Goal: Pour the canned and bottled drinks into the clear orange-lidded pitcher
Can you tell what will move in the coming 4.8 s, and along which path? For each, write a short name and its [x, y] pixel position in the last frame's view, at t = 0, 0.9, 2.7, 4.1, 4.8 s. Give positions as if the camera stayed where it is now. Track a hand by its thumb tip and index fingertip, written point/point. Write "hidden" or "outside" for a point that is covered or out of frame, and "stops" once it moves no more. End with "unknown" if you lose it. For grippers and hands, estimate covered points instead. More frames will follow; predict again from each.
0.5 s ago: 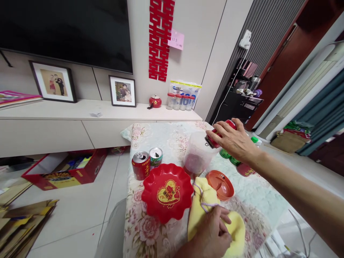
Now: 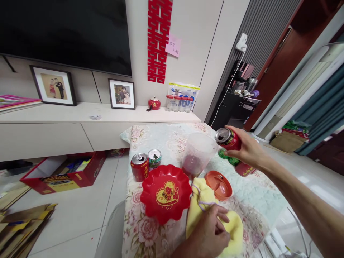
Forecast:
red drink can: [228, 139] [170, 148] [169, 155] stops
red drink can: [243, 169] [243, 169] [244, 166] [222, 138] [223, 135]
left hand: [223, 243]/[227, 218] [175, 152]/[170, 133] [224, 215]/[227, 213] [223, 219]/[223, 217] [225, 219]/[224, 217]
right hand: [224, 151]/[223, 130] [240, 216]/[229, 192] [240, 165]/[242, 165] [227, 143]/[224, 130] [232, 136]/[225, 127]

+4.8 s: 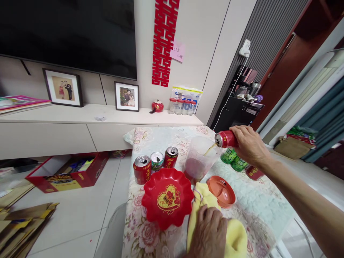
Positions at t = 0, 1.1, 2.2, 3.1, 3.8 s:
red drink can: [227, 139] [222, 138] [219, 140] [219, 140] [217, 143]
right hand: [235, 140]/[229, 131] [234, 138]/[222, 130] [230, 137]/[219, 130] [229, 137]/[217, 130] [228, 141]/[216, 133]

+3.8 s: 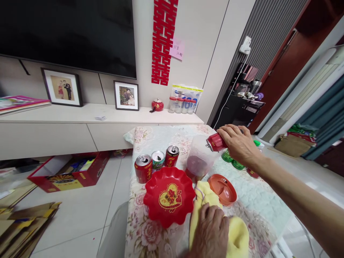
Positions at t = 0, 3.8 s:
red drink can: [218, 141] [143, 152]
red drink can: [253, 172] [262, 178]
left hand: [229, 225]/[227, 223] [191, 213]/[196, 203]
right hand: [229, 140]/[217, 132] [251, 175]/[257, 174]

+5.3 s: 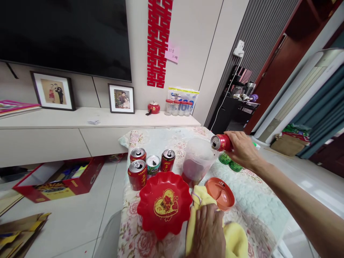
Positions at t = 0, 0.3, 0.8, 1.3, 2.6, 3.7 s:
right hand: [228, 148]/[222, 135] [228, 146]/[222, 135] [230, 143]/[222, 133] [231, 140]/[220, 131] [229, 138]/[216, 131] [225, 140]/[211, 134]

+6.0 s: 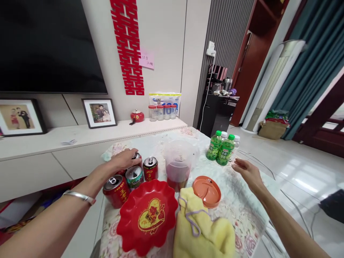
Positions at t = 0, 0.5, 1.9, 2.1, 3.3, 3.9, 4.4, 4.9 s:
green tea bottle: [226, 150] [226, 150] [213, 251] [209, 246] [203, 249] [198, 243] outside outside
green bottle cap: [231, 137] [231, 137] [200, 205] [196, 202] [192, 196] [186, 196] [187, 208] [184, 216]
right hand: [231, 164]/[234, 160] [225, 147]/[229, 145] outside/[189, 215] outside/[190, 209] [199, 256]/[187, 211] [190, 247]/[189, 214] outside/[188, 224] outside/[188, 235]

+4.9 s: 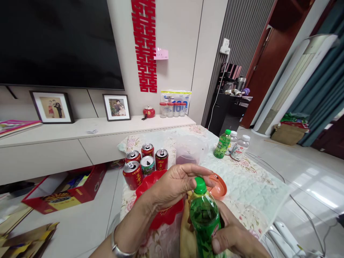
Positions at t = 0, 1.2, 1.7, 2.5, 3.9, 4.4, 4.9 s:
green tea bottle: [206, 224] [205, 230] [201, 220] [206, 215] [208, 211] [222, 201] [226, 148]
green bottle cap: [199, 184] [196, 189] [189, 176] [194, 174] [193, 175] [185, 173] [206, 212]
left hand: [201, 182]/[209, 174] [208, 200]/[206, 196] [200, 177]/[193, 182] [201, 174]/[199, 174] [201, 179]/[199, 176] [187, 172]/[185, 181] [210, 217]/[209, 216]
right hand: [217, 256]/[195, 213] outside/[191, 218] [197, 236]/[188, 203] [199, 223]/[197, 201] [200, 219]/[199, 201] [210, 200]/[209, 178] [223, 156]/[226, 143]

